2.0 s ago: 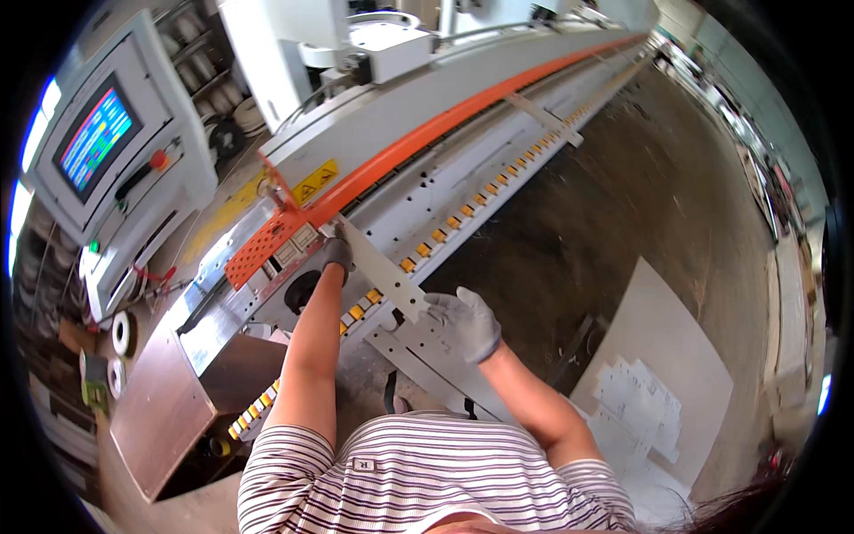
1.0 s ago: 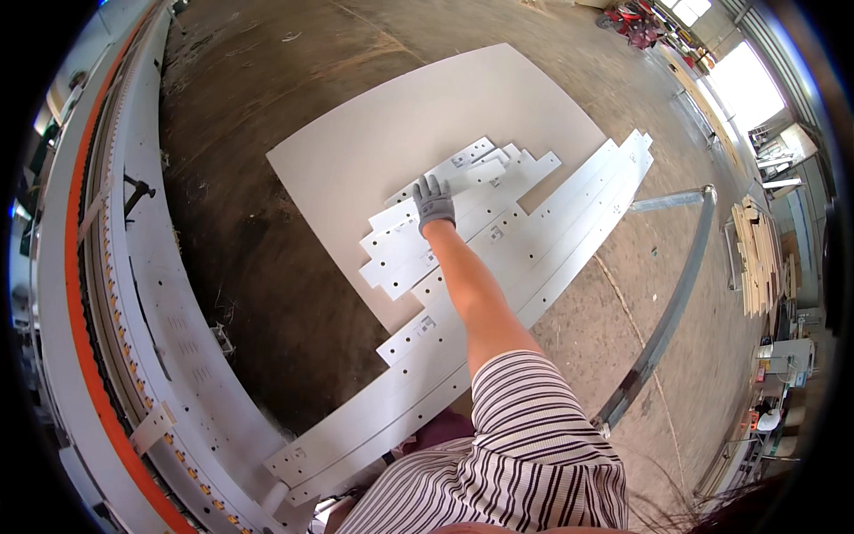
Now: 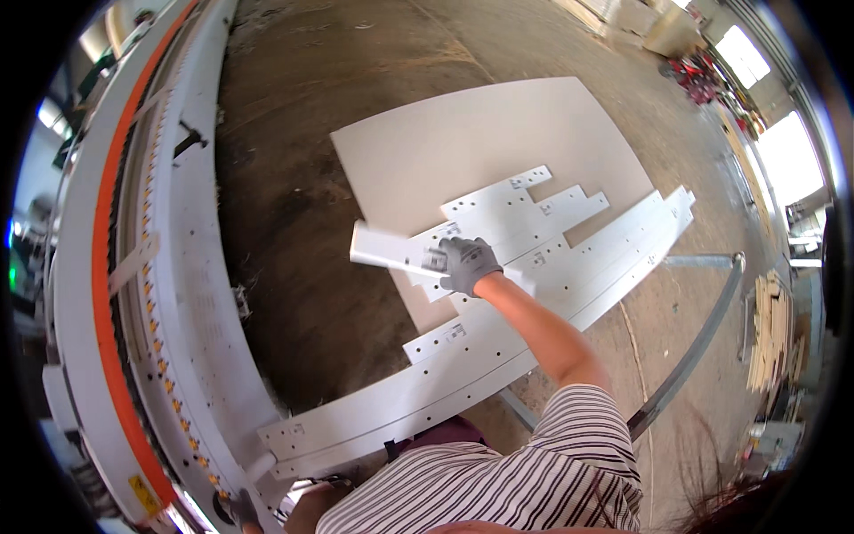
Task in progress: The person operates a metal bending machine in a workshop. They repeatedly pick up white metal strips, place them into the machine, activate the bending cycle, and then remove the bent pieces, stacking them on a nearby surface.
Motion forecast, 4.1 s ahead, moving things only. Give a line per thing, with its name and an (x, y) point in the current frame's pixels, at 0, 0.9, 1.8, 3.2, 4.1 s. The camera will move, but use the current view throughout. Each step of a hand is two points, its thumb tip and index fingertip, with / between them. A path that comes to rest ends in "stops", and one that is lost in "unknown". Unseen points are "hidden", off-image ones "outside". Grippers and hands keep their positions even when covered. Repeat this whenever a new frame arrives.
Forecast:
short white drilled strip: (434, 260) (246, 516) (224, 506) (140, 504) (140, 504)
short white drilled strip: (434, 264) outside (252, 528) outside outside
short white drilled strip: (431, 268) (284, 380) (319, 374) (202, 504) outside
left hand: (233, 474)/(206, 474) (224, 508)/(230, 498) (205, 499)/(209, 486) (228, 495)/(231, 468) (222, 521)/(222, 507)
right hand: (448, 278)/(447, 254) (280, 409)/(280, 381) (308, 393)/(315, 368) outside/(223, 502) outside

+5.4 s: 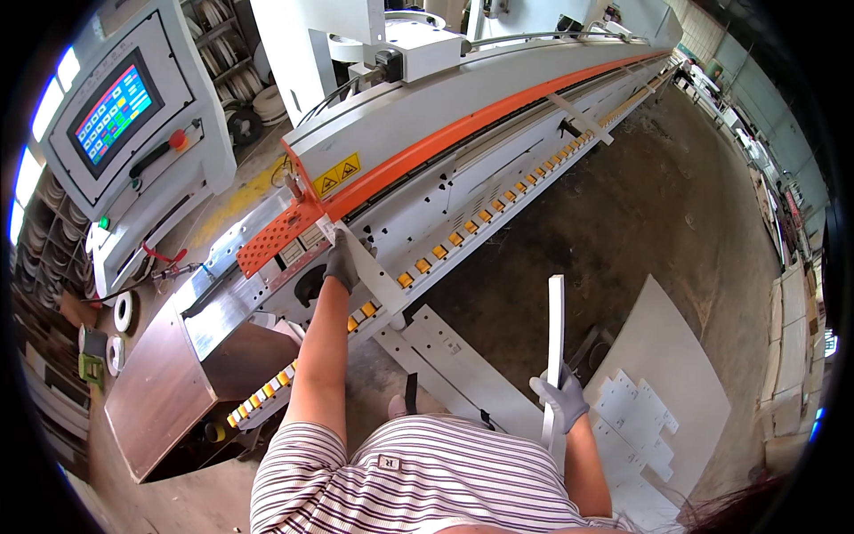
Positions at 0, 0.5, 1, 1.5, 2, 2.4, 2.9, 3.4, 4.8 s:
short white drilled strip: (370, 274) (417, 226) (465, 229) stops
short white drilled strip: (555, 367) (546, 372) (429, 326) (351, 299) (344, 296) (359, 284) (412, 258) (579, 137) (579, 137)
long white drilled strip: hidden hidden hidden hidden hidden hidden hidden (642, 423) (633, 407)
left hand: (337, 229)/(355, 235) (388, 206)/(391, 210) (413, 301)/(437, 308) (323, 258)/(338, 260) (318, 248)/(333, 255) (332, 238)/(345, 247) (366, 203)/(377, 211) (364, 287)/(354, 265) (350, 284)/(338, 262)
right hand: (532, 383)/(545, 380) (536, 404)/(558, 386) (451, 396)/(474, 362) (401, 368)/(405, 361) (403, 348)/(385, 348) (424, 334)/(401, 336) (469, 290)/(446, 297) (527, 396)/(525, 395) (578, 374)/(583, 358)

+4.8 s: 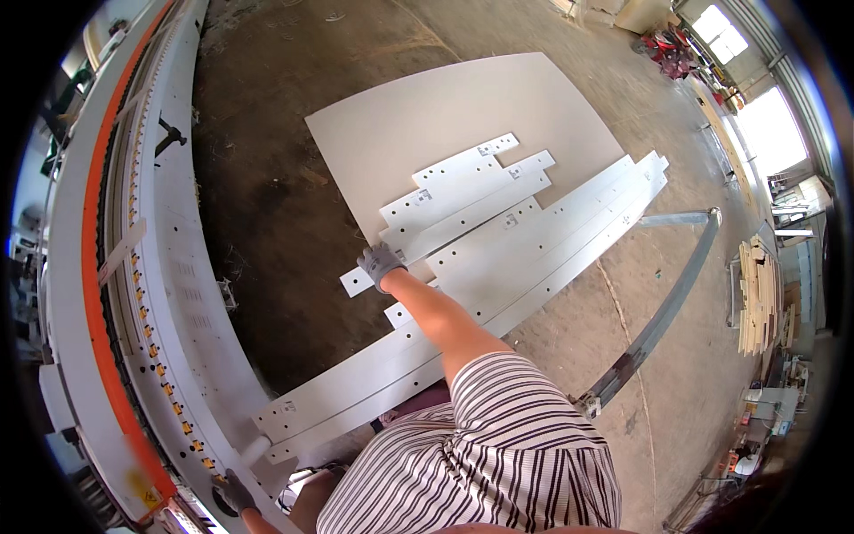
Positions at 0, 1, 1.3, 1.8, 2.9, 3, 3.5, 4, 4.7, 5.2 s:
long white drilled strip: (451, 228) (252, 503) (239, 510) (233, 512) (107, 128) stops
white drilled strip with label: (484, 235) (484, 235) (484, 235) (484, 235) (484, 235) (484, 235) (442, 242) (360, 298) (238, 515) (228, 529)
left hand: (226, 472)/(209, 473) (210, 492)/(217, 488) (205, 480)/(211, 469) (202, 482)/(213, 470) (222, 473)/(209, 474) (230, 482)/(215, 484) (230, 486)/(216, 488) (231, 480)/(216, 481) (217, 514)/(222, 506) (216, 500)/(220, 491)
right hand: (377, 275)/(363, 259) (362, 411)/(329, 380) (338, 457)/(313, 425) (329, 473)/(306, 440) (335, 377)/(331, 370) (384, 323)/(382, 313) (404, 283)/(398, 261) (338, 325)/(322, 302) (295, 466)/(268, 445) (254, 509)/(248, 505)

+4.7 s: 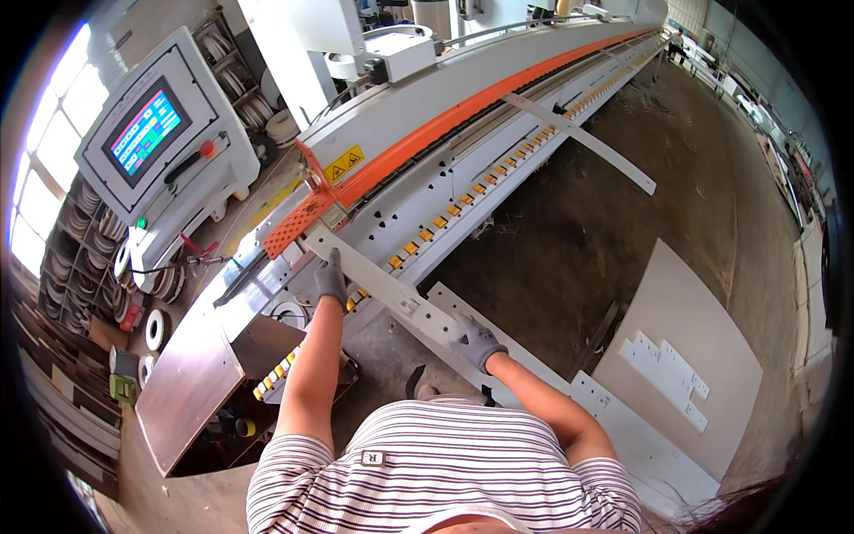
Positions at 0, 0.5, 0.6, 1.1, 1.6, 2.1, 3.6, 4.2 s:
white drilled strip with label: (380, 284) (351, 269) (350, 268) (372, 247) (418, 217) (534, 103) stops
long white drilled strip: (663, 386) (663, 386) (663, 386) (663, 386) (663, 386) (675, 367) (477, 296) (373, 292)
left hand: (335, 249)/(344, 255) (342, 247)/(352, 252) (341, 246)/(351, 252) (358, 233)/(367, 237) (385, 206)/(395, 220) (361, 291)/(347, 264) (411, 285)/(421, 285) (331, 249)/(345, 255)
right hand: (449, 345)/(458, 313) (411, 307)/(398, 297) (410, 304)/(395, 295) (444, 274)/(420, 279) (477, 269)/(469, 265) (606, 350)/(623, 342) (476, 333)/(479, 299) (462, 380)/(477, 338)

